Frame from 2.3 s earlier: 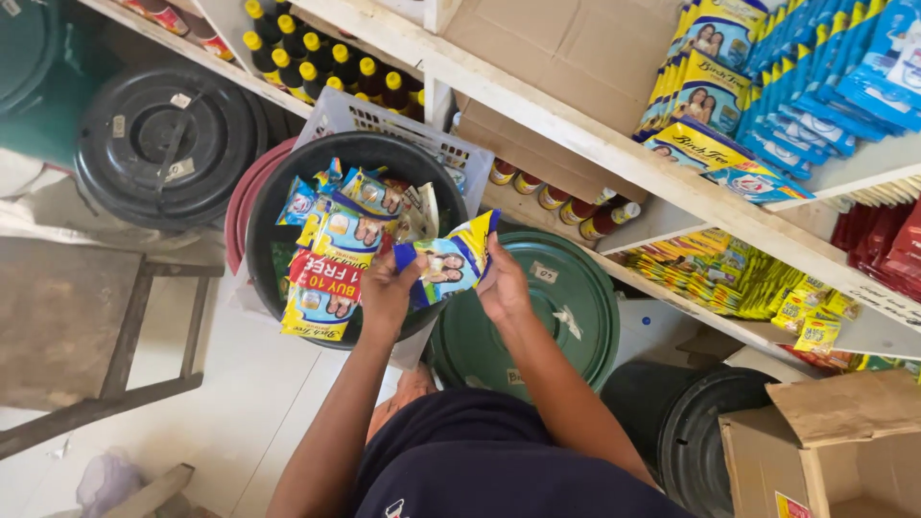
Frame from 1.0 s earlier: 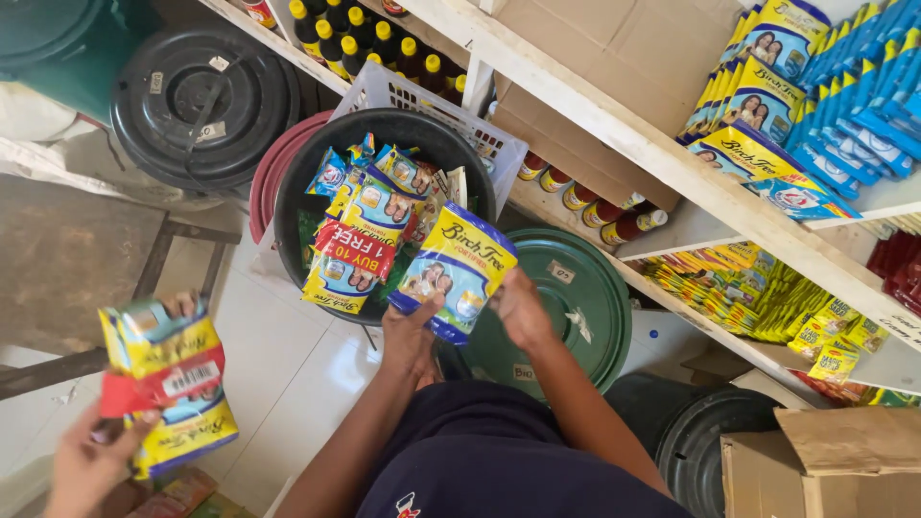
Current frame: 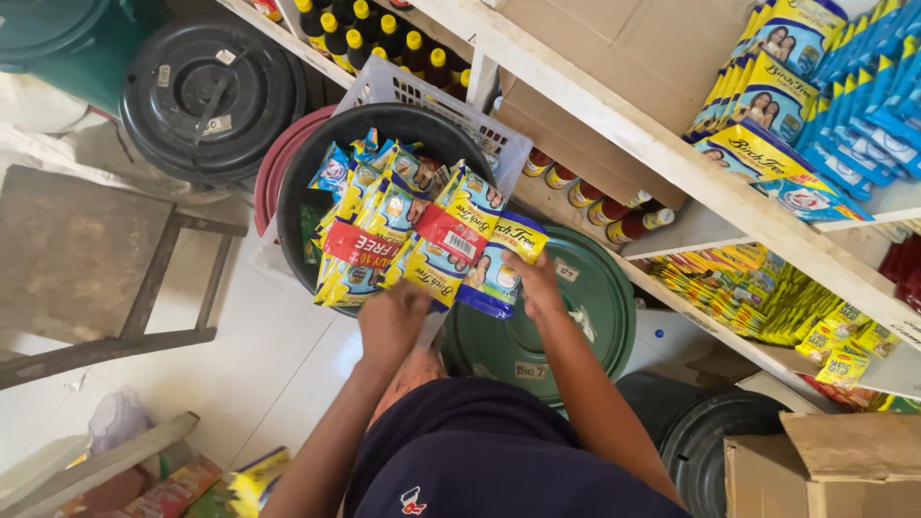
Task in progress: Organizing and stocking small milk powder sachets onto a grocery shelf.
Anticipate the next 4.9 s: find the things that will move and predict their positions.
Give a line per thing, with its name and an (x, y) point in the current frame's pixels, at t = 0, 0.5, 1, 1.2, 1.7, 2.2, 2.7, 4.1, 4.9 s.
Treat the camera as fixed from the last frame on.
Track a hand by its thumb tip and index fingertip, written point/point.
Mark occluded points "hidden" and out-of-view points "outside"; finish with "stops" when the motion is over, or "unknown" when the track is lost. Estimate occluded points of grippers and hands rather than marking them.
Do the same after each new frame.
yellow Birch Tree milk sachet: (504, 266) (498, 267) (501, 266) (501, 267) (503, 268) (520, 244) (491, 145) (459, 149) (459, 149)
bundle of Birch Tree sachets: (367, 242) (367, 242) (367, 242) (367, 242) (367, 242) (367, 242) (367, 242) (367, 242) (389, 230)
red-banded bundle of Birch Tree sachets: (452, 237) (444, 235) (442, 235) (442, 230) (450, 232) (408, 241) (375, 249) (419, 244) (453, 243)
red promo band: (363, 246) (363, 246) (363, 246) (363, 246) (363, 246) (363, 246) (363, 246) (363, 246) (394, 245)
left hand: (430, 295)/(419, 295) (464, 252)/(435, 200) (472, 257)/(438, 203) (473, 258)/(439, 203) (467, 252)/(448, 218) (413, 251)/(388, 231) (372, 250)/(355, 240) (417, 250)/(388, 242) (405, 261)/(367, 208)
right hand: (502, 255)/(512, 243) (500, 257)/(508, 246) (503, 258)/(511, 245) (503, 259)/(512, 245) (503, 259)/(511, 246) (531, 242)/(537, 233) (495, 142)/(508, 128) (466, 190)/(481, 181) (465, 246)/(497, 209)

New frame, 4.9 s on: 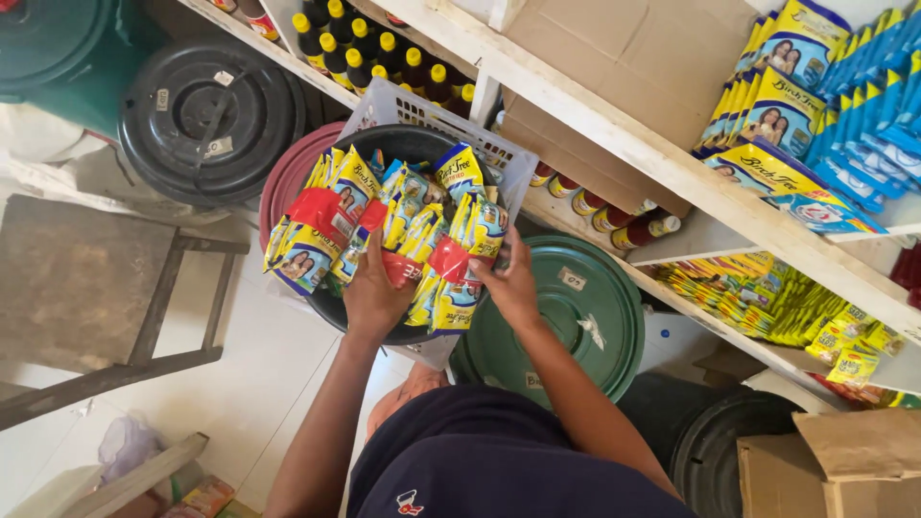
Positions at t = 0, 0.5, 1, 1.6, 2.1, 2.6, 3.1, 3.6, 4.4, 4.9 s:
bundle of Birch Tree sachets: (396, 252) (306, 238) (433, 244) (451, 249) (435, 268) (433, 260) (435, 261) (438, 259) (451, 241) (455, 219)
red-banded bundle of Birch Tree sachets: (460, 262) (427, 254) (381, 218) stops
red promo band: (401, 268) (314, 256) (424, 254) (436, 262) (419, 275) (422, 270) (421, 269) (427, 266) (438, 244) (459, 210)
left hand: (413, 281)/(373, 230) (316, 262)/(280, 229) (421, 261)/(386, 213) (443, 288)/(434, 226) (434, 301)/(416, 258) (409, 260)/(409, 258) (412, 253)/(407, 265) (417, 248)/(408, 256) (435, 257)/(408, 231) (435, 248)/(438, 233)
right hand: (472, 263)/(503, 224) (436, 286)/(443, 244) (452, 260)/(455, 230) (422, 263)/(451, 247) (411, 267)/(421, 270) (421, 243)/(423, 247) (414, 244)/(420, 246) (420, 241)/(424, 242) (449, 257)/(443, 224) (480, 215)/(476, 200)

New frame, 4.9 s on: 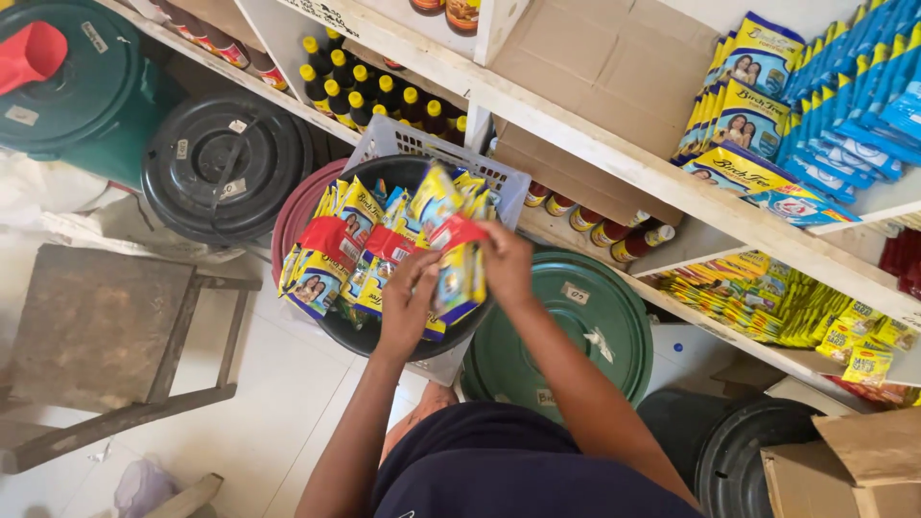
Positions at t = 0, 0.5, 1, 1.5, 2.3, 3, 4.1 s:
bundle of Birch Tree sachets: (453, 242) (446, 255) (427, 260) (428, 267) (428, 281) (418, 272) (408, 279)
red promo band: (456, 233) (444, 257) (428, 268) (429, 276) (434, 292) (415, 279) (368, 293)
left hand: (435, 270)/(438, 256) (426, 267)/(420, 243) (439, 284)/(386, 232) (422, 290)/(421, 263) (441, 294)/(429, 288) (407, 259)/(411, 261) (362, 265)/(361, 288)
right hand: (477, 237)/(473, 223) (478, 247)/(481, 222) (455, 258)/(454, 253) (447, 274)/(445, 258) (443, 292)/(448, 277) (426, 290)/(441, 273) (410, 299)/(410, 283)

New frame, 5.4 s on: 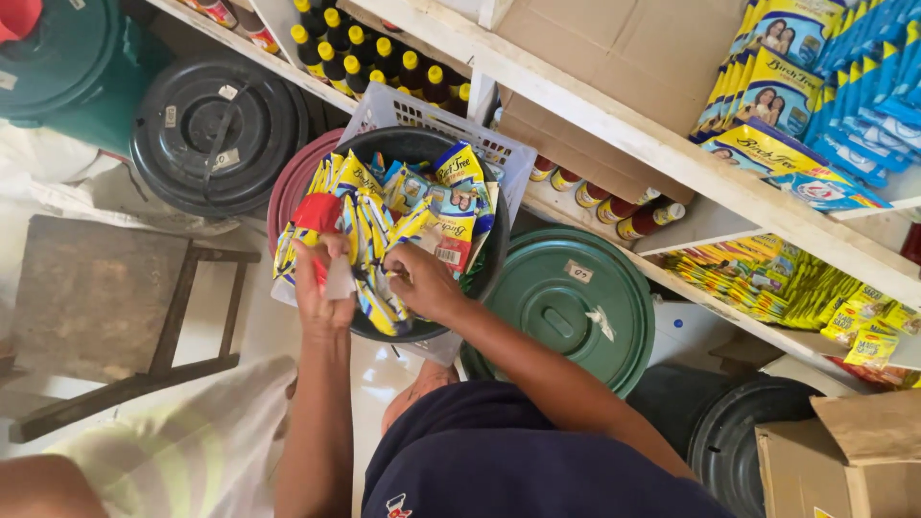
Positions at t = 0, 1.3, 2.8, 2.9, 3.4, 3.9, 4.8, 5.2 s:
bundle of Birch Tree sachets: (380, 262) (402, 266) (386, 264) (386, 269) (387, 275) (383, 272) (377, 283) (376, 287)
red promo band: (325, 268) hidden (334, 297) stops
yellow Birch Tree milk sachet: hidden (486, 231) (517, 261) (520, 261) (518, 265) (511, 272) (491, 281) (508, 300)
left hand: (300, 247)/(337, 261) (396, 251)/(382, 227) (488, 268)/(498, 263) (488, 265)/(498, 262) (483, 274)/(487, 268) (482, 269)/(482, 272) (474, 270)/(473, 276) (473, 288)/(467, 290)
right hand: (389, 280)/(391, 267) (407, 276)/(416, 255) (532, 243)/(540, 234) (525, 242)/(541, 234) (537, 225)/(537, 234) (481, 240)/(499, 256) (476, 258)/(479, 267) (481, 301)/(497, 292)

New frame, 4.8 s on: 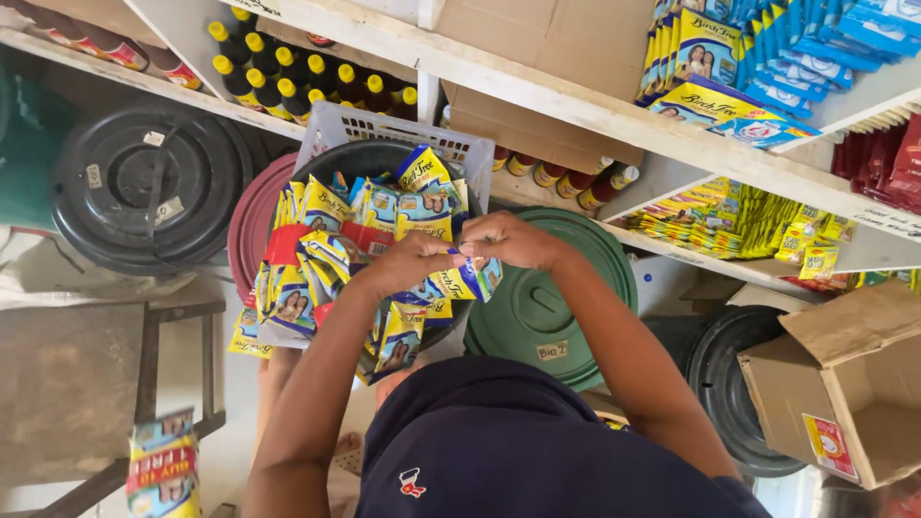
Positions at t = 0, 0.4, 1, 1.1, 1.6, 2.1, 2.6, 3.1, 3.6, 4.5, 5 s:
yellow Birch Tree milk sachet: (482, 272) (501, 288) (508, 279) (510, 281) (516, 277) (508, 282) (502, 285) (518, 286) (523, 286) (488, 195) (489, 228)
left hand: (464, 264)/(462, 270) (465, 282)/(458, 285) (474, 296)/(454, 291) (477, 295)/(460, 289) (471, 284)/(470, 281) (472, 300)/(464, 284) (465, 299)/(468, 291) (468, 311)/(467, 288) (460, 306)/(463, 292) (476, 205)/(462, 185) (456, 211)/(450, 194)
right hand: (464, 251)/(468, 260) (476, 293)/(489, 282) (481, 295)/(493, 272) (484, 292)/(500, 272) (484, 297)/(485, 276) (483, 301)/(475, 279) (482, 299)/(477, 292) (493, 303)/(495, 289) (501, 299)/(498, 285) (540, 170)/(516, 193) (545, 199)/(515, 185)

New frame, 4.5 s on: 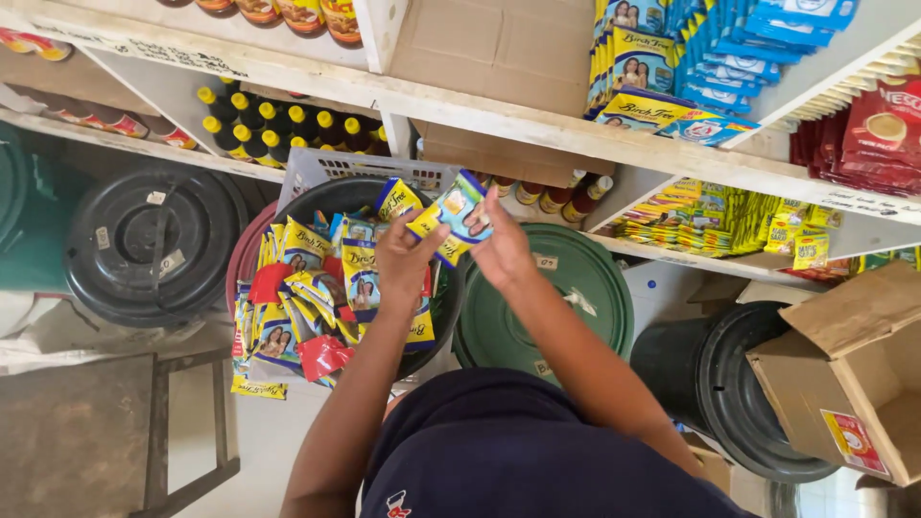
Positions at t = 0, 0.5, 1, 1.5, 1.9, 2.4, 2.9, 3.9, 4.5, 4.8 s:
yellow Birch Tree milk sachet: (453, 219) (457, 250) (449, 284) (464, 257) (461, 280) (473, 268) (502, 158) outside outside outside
left hand: (443, 230)/(429, 212) (424, 237)/(417, 222) (447, 259)/(440, 250) (460, 271)/(448, 246) (460, 292)/(444, 270) (455, 258)/(456, 251) (485, 182)/(480, 165) outside outside outside
right hand: (499, 191)/(480, 214) (502, 217)/(474, 207) (448, 279)/(448, 262) (475, 270)/(475, 250) (485, 285)/(483, 278) (499, 257)/(493, 260) (536, 183)/(532, 173) outside outside outside

